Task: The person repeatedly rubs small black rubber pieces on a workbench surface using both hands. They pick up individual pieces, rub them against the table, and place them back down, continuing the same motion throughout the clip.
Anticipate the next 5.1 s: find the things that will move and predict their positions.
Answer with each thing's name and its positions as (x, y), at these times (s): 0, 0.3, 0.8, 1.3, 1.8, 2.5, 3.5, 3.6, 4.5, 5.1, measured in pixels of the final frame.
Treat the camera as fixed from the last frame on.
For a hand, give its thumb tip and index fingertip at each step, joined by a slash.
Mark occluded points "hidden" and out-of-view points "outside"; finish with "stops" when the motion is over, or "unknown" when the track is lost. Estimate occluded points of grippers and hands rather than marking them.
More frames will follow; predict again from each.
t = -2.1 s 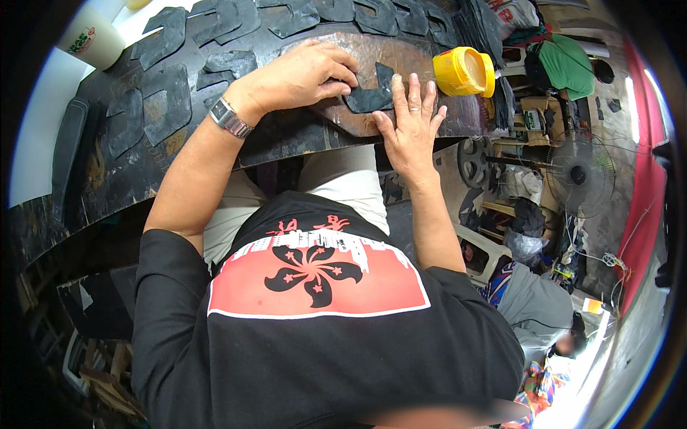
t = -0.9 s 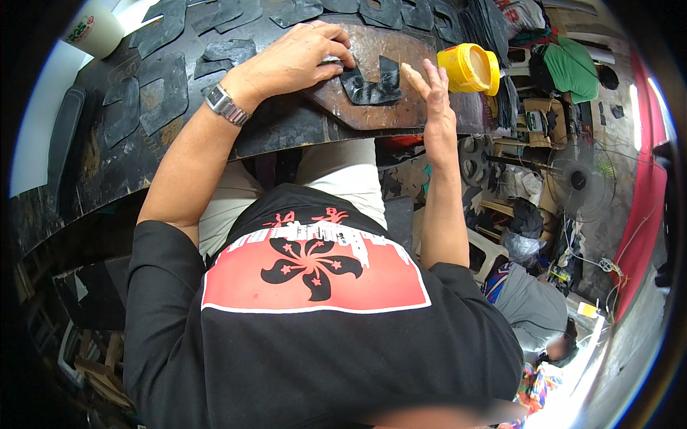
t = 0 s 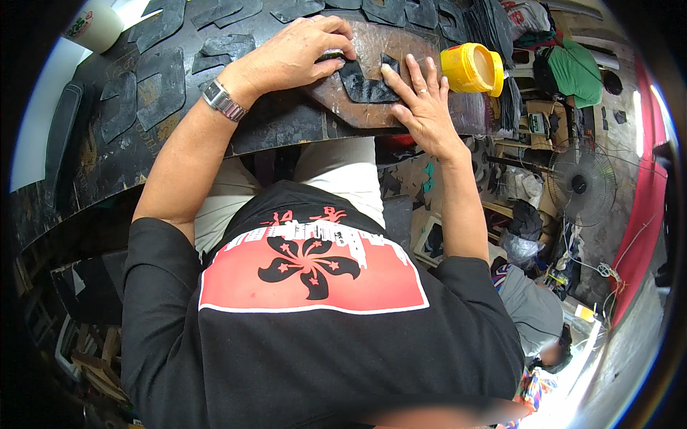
left hand: (336, 62)/(348, 51) (337, 62)/(348, 52) (338, 58)/(348, 51) (334, 52)/(343, 43) (334, 48)/(352, 22) (322, 34)/(343, 21) (341, 63)/(342, 45) (340, 62)/(342, 46) (337, 61)/(346, 48) (333, 62)/(334, 54)
right hand: (386, 104)/(381, 69) (362, 126)/(377, 80) (323, 124)/(357, 70) (328, 126)/(343, 76) (334, 93)/(359, 51) (332, 103)/(348, 57) (355, 149)/(360, 105) (363, 144)/(370, 103) (370, 93)/(393, 57) (418, 67)/(424, 49)

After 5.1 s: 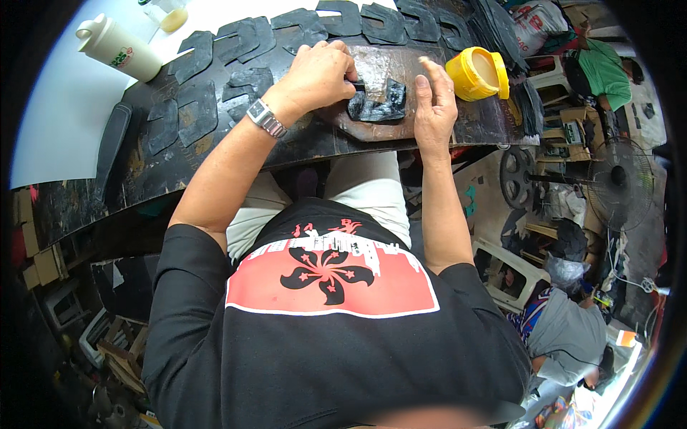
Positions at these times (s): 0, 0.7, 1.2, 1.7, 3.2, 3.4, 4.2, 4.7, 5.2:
black U-shaped rubber piece: (378, 106) (376, 108) (373, 108) (368, 104) (249, 85) (201, 78) (206, 109) stops
left hand: (345, 85)/(346, 78) (344, 85)/(344, 77) (345, 86)/(346, 79) (346, 75)/(353, 58) (212, 91)/(219, 53) (176, 84)/(174, 56) (182, 134)/(181, 114) (184, 133)/(178, 105) (377, 196)/(412, 154)
right hand: (419, 79)/(423, 61) (417, 132)/(400, 119) (383, 117)/(389, 81) (347, 149)/(375, 102) (401, 69)/(422, 44) (398, 77)/(417, 51) (407, 72)/(424, 48) (409, 72)/(436, 49) (420, 75)/(444, 58)

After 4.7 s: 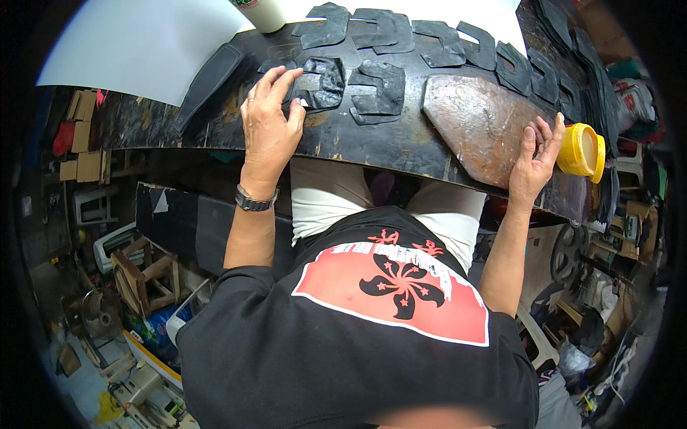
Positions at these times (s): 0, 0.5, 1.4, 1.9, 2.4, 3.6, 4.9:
left hand: (299, 99)/(302, 69) (496, 248)/(539, 226) (483, 315)/(516, 295) (487, 117)/(506, 94) (325, 93)/(319, 61) (386, 120)/(388, 103) (437, 147)/(445, 125)
right hand: (528, 128)/(555, 114) (534, 132)/(557, 123) (537, 136)/(556, 119) (531, 134)/(552, 117) (503, 102)/(529, 76) (466, 91)/(484, 57) (453, 136)/(466, 94)

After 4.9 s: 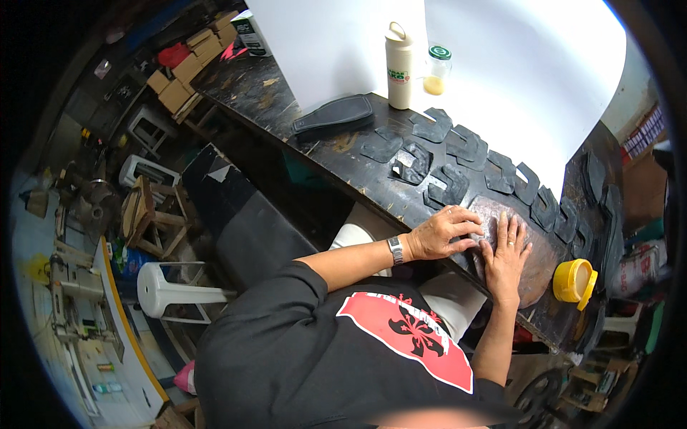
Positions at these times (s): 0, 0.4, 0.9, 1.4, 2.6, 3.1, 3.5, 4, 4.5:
left hand: (468, 243)/(480, 229) (450, 258)/(459, 250) (361, 224)/(363, 221) (326, 223)/(329, 219) (320, 244)/(317, 239) (319, 245)/(317, 240) (315, 241)/(315, 237) (310, 239)/(313, 234) (360, 208)/(360, 191)
right hand: (481, 243)/(503, 216) (486, 246)/(505, 220) (514, 233)/(537, 221) unknown

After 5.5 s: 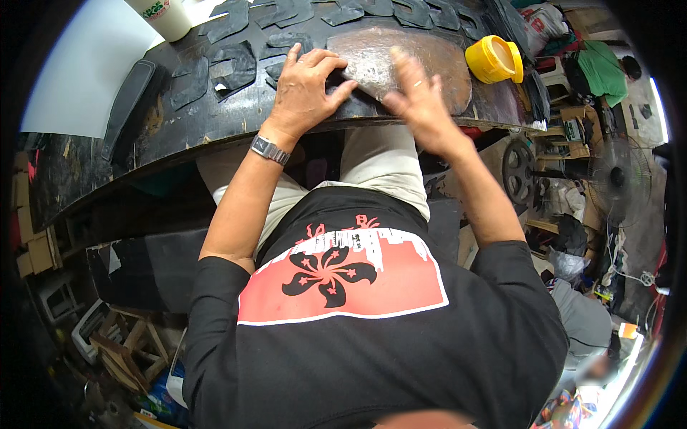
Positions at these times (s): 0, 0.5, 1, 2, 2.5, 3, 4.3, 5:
left hand: (352, 83)/(343, 65) (347, 85)/(336, 70) (344, 84)/(337, 73) (337, 122)/(305, 39) (234, 153)/(234, 90) (235, 167)/(211, 94) (182, 146)/(201, 91) (233, 126)/(215, 78)
right hand: (382, 96)/(396, 48) (356, 81)/(374, 36) (395, 57)/(417, 27) (350, 28)/outside (245, 118)/(204, 55) (243, 144)/(216, 45) (246, 226)/(202, 126) (269, 190)/(235, 52)

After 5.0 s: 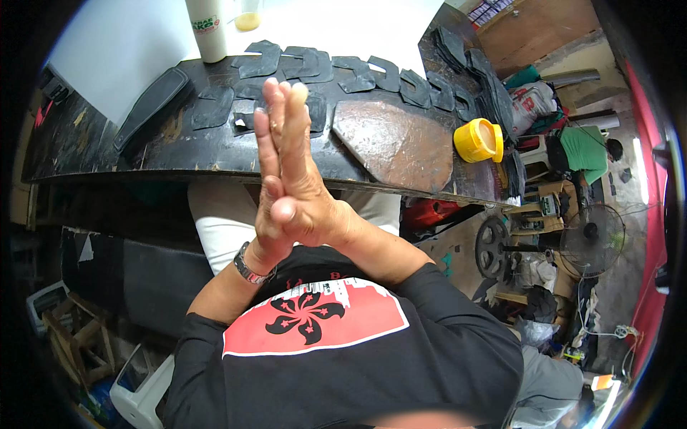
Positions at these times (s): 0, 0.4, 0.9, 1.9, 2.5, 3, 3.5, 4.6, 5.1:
left hand: (252, 162)/(244, 113) (265, 140)/(252, 104) (274, 128)/(317, 111) (356, 181)/(349, 136) (377, 178)/(378, 129) (375, 187)/(381, 178) (378, 172)/(380, 165) (463, 152)/(470, 122) (468, 161)/(477, 124)
right hand: (280, 222)/(273, 98) (252, 248)/(265, 119) (348, 211)/(357, 148) (384, 192)/(373, 118) (421, 178)/(421, 140) (499, 152)/(524, 146) (467, 181)/(498, 174) (490, 146)/(513, 137) (501, 149)/(504, 138)

